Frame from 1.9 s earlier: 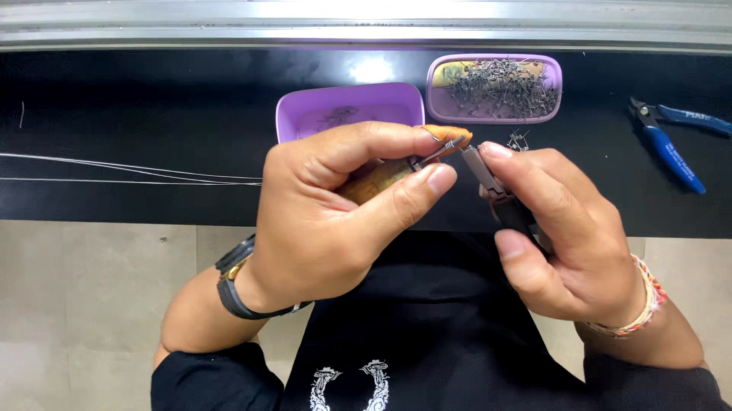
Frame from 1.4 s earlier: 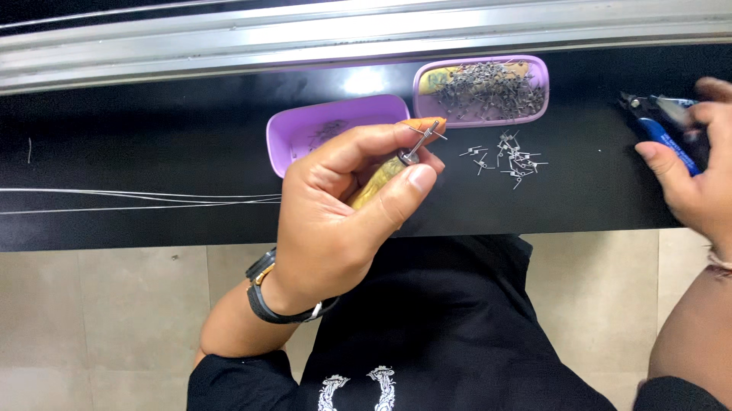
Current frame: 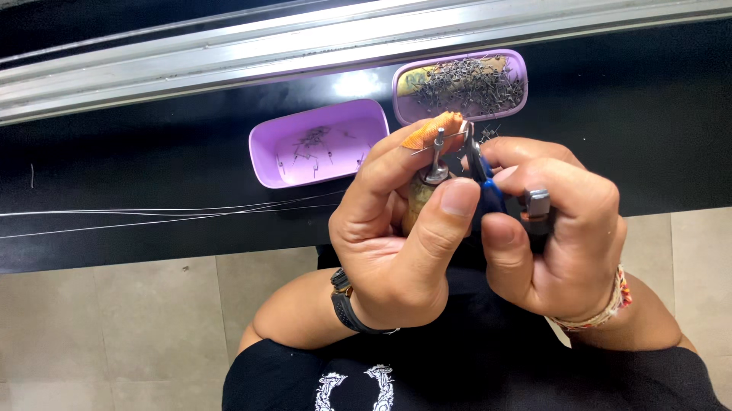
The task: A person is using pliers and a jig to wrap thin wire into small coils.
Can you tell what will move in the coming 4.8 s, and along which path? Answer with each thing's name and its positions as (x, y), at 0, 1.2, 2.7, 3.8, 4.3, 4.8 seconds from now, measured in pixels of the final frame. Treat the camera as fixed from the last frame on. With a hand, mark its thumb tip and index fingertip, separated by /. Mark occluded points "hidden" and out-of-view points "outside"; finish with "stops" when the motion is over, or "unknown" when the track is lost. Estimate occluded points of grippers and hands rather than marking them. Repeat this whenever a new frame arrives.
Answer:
wooden-handled coiling jig: (426, 188) (313, 212) (391, 206) (368, 223) (378, 227) (391, 208)
black-handled flat-nose pliers: (538, 212) (478, 168) (533, 201) (520, 233) (516, 235) (508, 233)
blue-handled wire cutters: (486, 183) (625, 107) stops
small wire coil: hidden hidden (448, 171) (440, 190) (457, 195) (449, 173)
left hand: (459, 193)/(435, 144) (335, 195)/(327, 155) (433, 212)/(431, 177) (425, 235)/(420, 197) (432, 240)/(428, 203) (424, 213)/(421, 201)
right hand: (497, 225)/(514, 175) (484, 165)/(474, 160) (543, 241)/(502, 148) (529, 271)/(509, 183) (524, 271)/(505, 192) (504, 273)/(510, 198)

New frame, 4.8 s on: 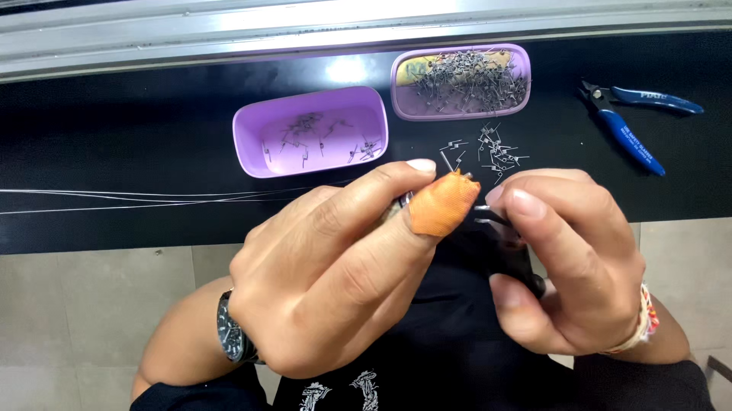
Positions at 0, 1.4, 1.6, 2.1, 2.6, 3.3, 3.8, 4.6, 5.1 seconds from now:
wooden-handled coiling jig: (398, 208) (369, 231) (363, 229) (329, 343) (321, 384) (312, 213) (322, 213) (412, 192) (444, 196)
black-handled flat-nose pliers: (511, 237) (509, 269) (515, 262) (485, 308) (441, 326) (464, 220) (481, 219) (690, 149) (567, 221)
blue-handled wire cutters: (628, 115) (628, 115) (628, 115) (628, 115) (628, 115) (628, 115) (628, 115) (642, 132) (503, 193)
small wire coil: (462, 175) (460, 225) (455, 223) (334, 343) (341, 372) (398, 177) (408, 177) (447, 137) (461, 145)
left hand: (431, 215)/(433, 203) (437, 240)/(433, 229) (438, 240)/(429, 224) (347, 346)/(342, 319) (316, 389)/(335, 353) (377, 208)/(376, 184) (387, 201)/(389, 182) (451, 189)/(444, 141) (482, 200)/(459, 148)
right hand: (503, 278)/(517, 203) (515, 295)/(486, 225) (522, 301)/(492, 219) (502, 321)/(455, 315) (452, 306)/(402, 348) (471, 255)/(453, 176) (485, 254)/(468, 177) (642, 168)/(653, 135) (523, 235)/(538, 182)

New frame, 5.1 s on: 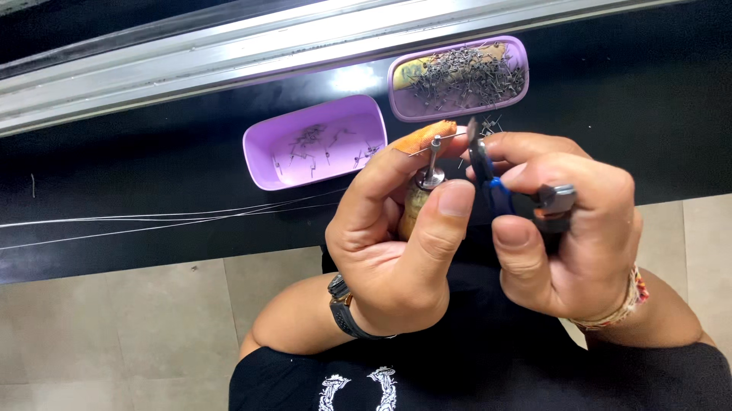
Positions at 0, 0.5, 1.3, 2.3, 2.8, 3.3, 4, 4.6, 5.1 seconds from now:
wooden-handled coiling jig: (422, 194) (423, 194) (299, 191) (421, 248) (429, 240) (367, 211) (349, 233) (367, 239) (384, 214)
black-handled flat-nose pliers: (554, 209) (542, 212) (646, 101) (585, 210) (572, 273) (503, 208) (519, 228) (532, 228) (495, 228)
blue-handled wire cutters: (492, 186) (490, 182) (607, 89) (614, 97) stops
small wire coil: (436, 144) (435, 141) (338, 128) hidden hidden hidden hidden hidden hidden
small wire coil: (460, 159) (460, 159) (460, 159) (497, 197) (480, 206) (427, 168) (419, 196) (439, 195) (433, 187)
left hand: (458, 195)/(432, 147) (456, 190)/(432, 143) (327, 165)/(312, 121) (468, 249)/(465, 199) (475, 234)/(470, 190) (414, 215)/(414, 172) (398, 241)/(398, 208) (419, 230)/(418, 192) (397, 241)/(412, 213)
right hand: (508, 226)/(524, 173) (498, 224)/(517, 174) (606, 106)/(649, 83) (507, 200)/(559, 185) (520, 232)/(554, 225) (500, 241)/(504, 163) (528, 282)/(505, 182) (534, 288)/(520, 181) (492, 268)/(489, 193)

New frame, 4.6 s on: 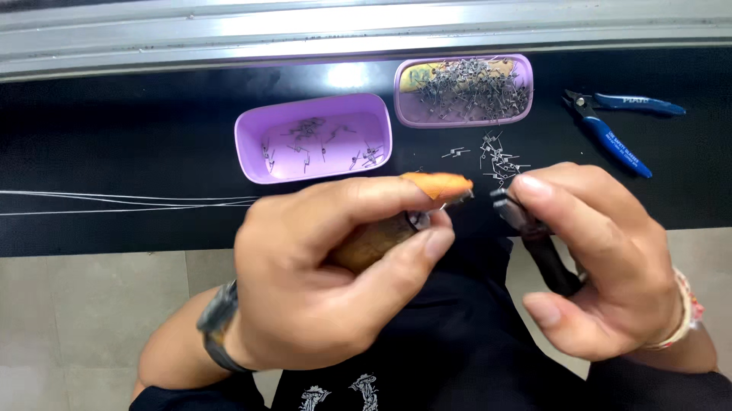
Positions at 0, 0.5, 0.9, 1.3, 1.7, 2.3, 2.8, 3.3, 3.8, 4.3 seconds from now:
wooden-handled coiling jig: (383, 237) (411, 213) (372, 229) (372, 234) (370, 244) (325, 351) (323, 381) (241, 189) (284, 205) (389, 238)
black-handled flat-nose pliers: (535, 237) (502, 234) (511, 247) (498, 237) (514, 271) (490, 308) (438, 327) (588, 163) (463, 153) (510, 150)
small wire coil: (462, 198) (464, 188) (449, 194) (458, 197) (457, 238) (327, 353) (334, 375) (284, 153) hidden hidden
left hand: (440, 232)/(443, 193) (423, 242)/(443, 214) (422, 241)/(433, 196) (426, 244)/(433, 202) (437, 252)/(438, 237) (338, 362)/(338, 326) (311, 393)/(330, 350) (280, 158)/(269, 150) (315, 179)/(299, 156) (428, 235)/(432, 193)
right hand: (532, 296)/(528, 191) (494, 274)/(502, 200) (532, 286)/(485, 199) (505, 286)/(492, 200) (520, 278)/(483, 226) (498, 305)/(456, 317) (441, 310)/(391, 339) (548, 161)/(543, 136) (468, 153)/(457, 143) (495, 143)/(493, 136)

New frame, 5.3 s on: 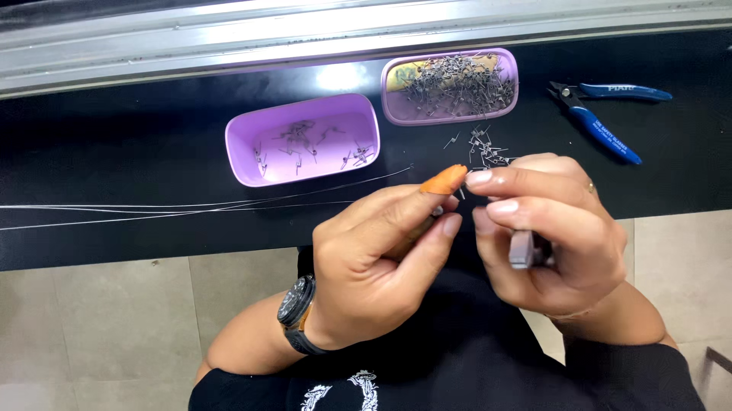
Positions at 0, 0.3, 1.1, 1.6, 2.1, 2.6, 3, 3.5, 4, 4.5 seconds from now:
wooden-handled coiling jig: (417, 232) (377, 215) (354, 241) (347, 250) (351, 253) (373, 221) (343, 240) (337, 242) (340, 243) (273, 298)
black-handled flat-nose pliers: (528, 249) (546, 217) (484, 219) (494, 243) (511, 239) (475, 238) (491, 246) (487, 244) (486, 265) (497, 286)
small wire coil: (462, 186) (428, 172) (427, 200) (423, 214) (413, 202) (418, 194) (427, 200) (410, 200) (424, 232) (330, 303)
left hand: (451, 219)/(450, 177) (422, 213)/(421, 166) (411, 248)/(409, 198) (404, 256)/(402, 219) (407, 230)/(400, 185) (387, 254)/(397, 227) (395, 245)/(402, 207) (392, 246)/(397, 208) (399, 243)/(405, 234) (344, 314)/(327, 281)
right hand: (486, 218)/(502, 213) (542, 256)/(498, 194) (491, 248)/(479, 195) (507, 288)/(489, 201) (504, 292)/(506, 193) (466, 267)/(474, 204) (511, 289)/(471, 199) (490, 278)/(475, 205) (492, 279)/(453, 227) (503, 316)/(485, 262)

